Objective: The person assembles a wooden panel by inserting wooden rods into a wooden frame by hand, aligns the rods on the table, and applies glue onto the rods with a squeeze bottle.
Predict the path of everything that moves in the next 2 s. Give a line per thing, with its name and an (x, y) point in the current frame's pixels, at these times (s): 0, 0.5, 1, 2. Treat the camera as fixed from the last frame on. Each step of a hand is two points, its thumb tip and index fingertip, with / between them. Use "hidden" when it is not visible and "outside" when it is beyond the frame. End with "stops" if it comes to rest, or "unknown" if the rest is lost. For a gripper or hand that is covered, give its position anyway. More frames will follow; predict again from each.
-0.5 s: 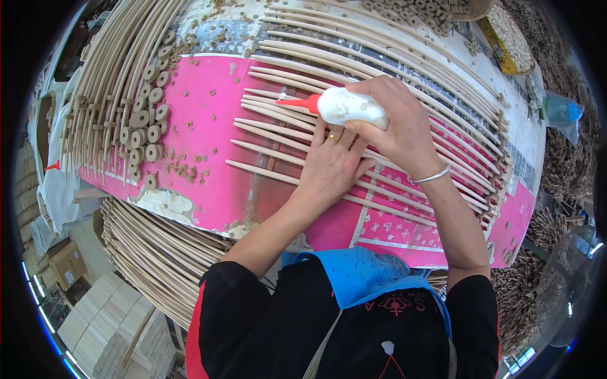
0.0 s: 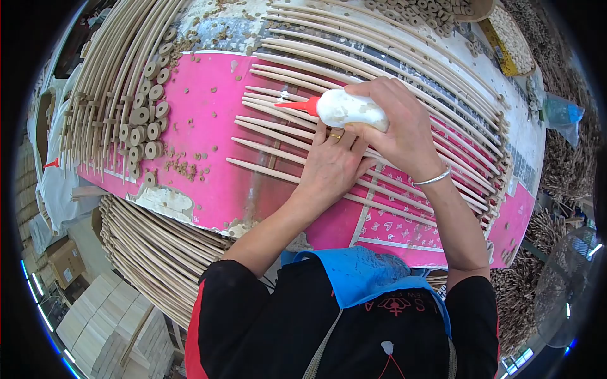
white glue squeeze bottle with red nozzle: (343, 109) (342, 116) (339, 124) (332, 138)
right hand: (353, 126)/(353, 92) (355, 131)/(353, 98) (352, 141)/(350, 105) (346, 155)/(341, 119)

